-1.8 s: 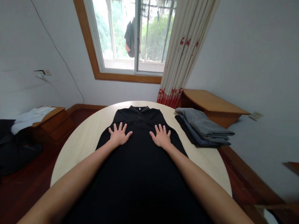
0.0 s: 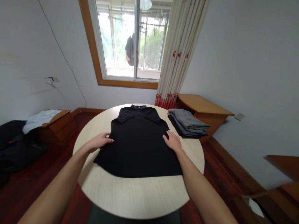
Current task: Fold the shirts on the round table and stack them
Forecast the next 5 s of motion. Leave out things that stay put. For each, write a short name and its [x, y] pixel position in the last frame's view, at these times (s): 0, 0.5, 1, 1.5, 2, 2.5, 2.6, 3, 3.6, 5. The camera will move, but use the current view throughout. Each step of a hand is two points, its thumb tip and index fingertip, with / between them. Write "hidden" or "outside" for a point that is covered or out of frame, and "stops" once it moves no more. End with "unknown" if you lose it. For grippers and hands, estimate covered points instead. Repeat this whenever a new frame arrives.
black polo shirt: [139, 141] [144, 141] [147, 141] [148, 139] [148, 138] [148, 139] [148, 138] [145, 138] stops
left hand: [117, 141]/[118, 137] [142, 151]/[141, 151] [132, 115]/[131, 116] [131, 112]/[134, 110] [135, 109]/[135, 108] [139, 116]/[137, 113] [139, 116]/[137, 113] [137, 114]/[136, 112] [139, 151]/[139, 142] [148, 153]/[151, 153]
right hand: [164, 136]/[167, 132] [155, 136]/[155, 133] [137, 151]/[134, 146] [140, 152]/[135, 153] [142, 152]/[136, 153] [143, 152]/[140, 154] [142, 150]/[140, 153] [143, 146]/[141, 146] [153, 135]/[153, 137] [157, 118]/[156, 117]

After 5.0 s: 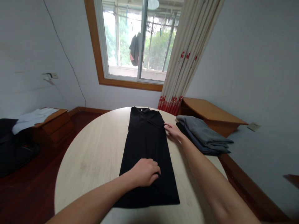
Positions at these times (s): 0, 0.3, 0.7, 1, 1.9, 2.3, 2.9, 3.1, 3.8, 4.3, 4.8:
black polo shirt: [147, 151] [146, 150] [145, 149] [144, 149] [146, 149] [144, 149] [144, 159] [144, 159] [144, 159] [147, 167] [147, 139]
left hand: [156, 177]/[159, 176] [159, 179]/[161, 177] [158, 185]/[156, 183] [155, 196]/[153, 188] [155, 179]/[158, 162] [154, 178]/[159, 163] [145, 154]/[146, 144] [143, 154]/[142, 144] [131, 176]/[140, 173] [118, 198]/[132, 200] [135, 126]/[134, 128]

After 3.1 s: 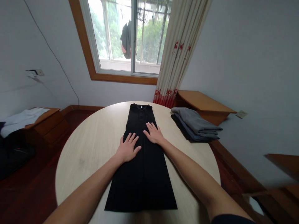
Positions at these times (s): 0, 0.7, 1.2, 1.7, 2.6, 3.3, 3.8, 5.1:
black polo shirt: [142, 149] [142, 149] [145, 158] [143, 132] [142, 139] [141, 153] stops
left hand: [140, 146]/[139, 137] [129, 166]/[138, 163] [118, 187]/[132, 187] [130, 119]/[130, 122] [128, 162]/[125, 157] [130, 129]/[125, 125] [124, 125]/[123, 120] [122, 184]/[131, 168]
right hand: [144, 131]/[146, 123] [161, 160]/[155, 152] [171, 176]/[163, 176] [161, 122]/[160, 127] [160, 150]/[160, 149] [152, 128]/[152, 125] [151, 123]/[149, 119] [163, 162]/[155, 154]

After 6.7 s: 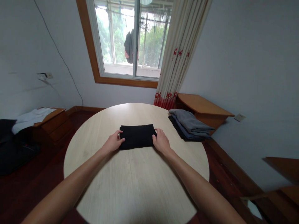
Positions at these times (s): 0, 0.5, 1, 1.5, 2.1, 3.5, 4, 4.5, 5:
black polo shirt: [137, 137] [137, 136] [136, 136] [144, 155] [145, 155] [183, 115] [188, 117] stops
left hand: [124, 138]/[123, 132] [138, 137]/[136, 130] [129, 133]/[126, 127] [131, 136]/[127, 138] [134, 132]/[131, 132] [139, 140]/[139, 142] [139, 143]/[137, 135] [140, 143]/[138, 135] [144, 175]/[141, 159]
right hand: [153, 135]/[154, 130] [138, 134]/[138, 128] [142, 134]/[145, 128] [147, 146]/[155, 148] [147, 139]/[144, 134] [182, 112]/[184, 113] [144, 142]/[148, 135] [144, 142]/[147, 135] [142, 147]/[141, 142]

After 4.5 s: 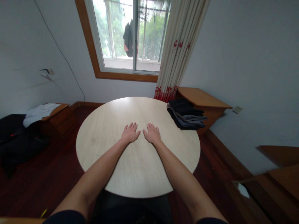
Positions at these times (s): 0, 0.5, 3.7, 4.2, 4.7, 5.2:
left hand: [140, 131]/[138, 125] [144, 155]/[141, 143] unknown
right hand: [144, 130]/[147, 125] [142, 135]/[141, 130] [137, 139]/[139, 140] stops

